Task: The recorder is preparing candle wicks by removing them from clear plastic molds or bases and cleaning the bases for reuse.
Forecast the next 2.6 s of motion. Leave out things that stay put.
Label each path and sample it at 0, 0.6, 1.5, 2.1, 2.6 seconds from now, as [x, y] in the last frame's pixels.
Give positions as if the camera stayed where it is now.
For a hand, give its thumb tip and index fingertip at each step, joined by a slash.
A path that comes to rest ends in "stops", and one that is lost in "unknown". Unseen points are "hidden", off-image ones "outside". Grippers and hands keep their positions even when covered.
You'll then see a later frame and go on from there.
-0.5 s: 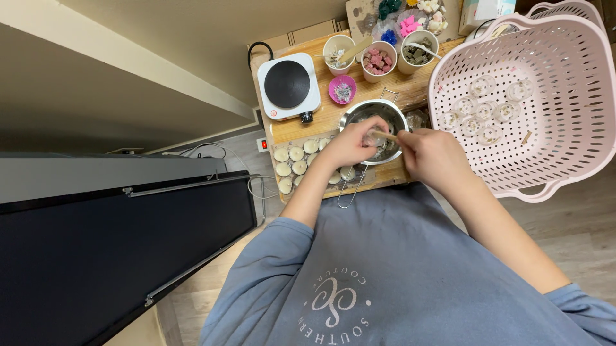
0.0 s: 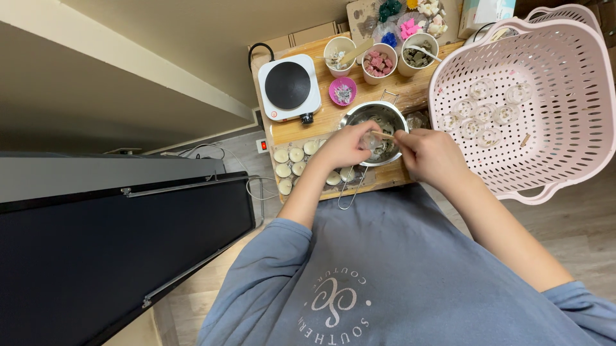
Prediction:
clear plastic tealight cup: [371, 142] [368, 140] [352, 133] [360, 129] [455, 118]
wooden craft stick: [386, 136] [380, 144] [396, 151] [393, 129] [521, 102]
left hand: [368, 152]/[378, 135] [363, 151]/[375, 135] [356, 143]/[352, 125] [363, 142]/[362, 118] [458, 131]/[463, 99]
right hand: [398, 147]/[396, 142] [393, 146]/[390, 142] [412, 169]/[403, 149] [408, 137]/[413, 139] [531, 122]/[522, 121]

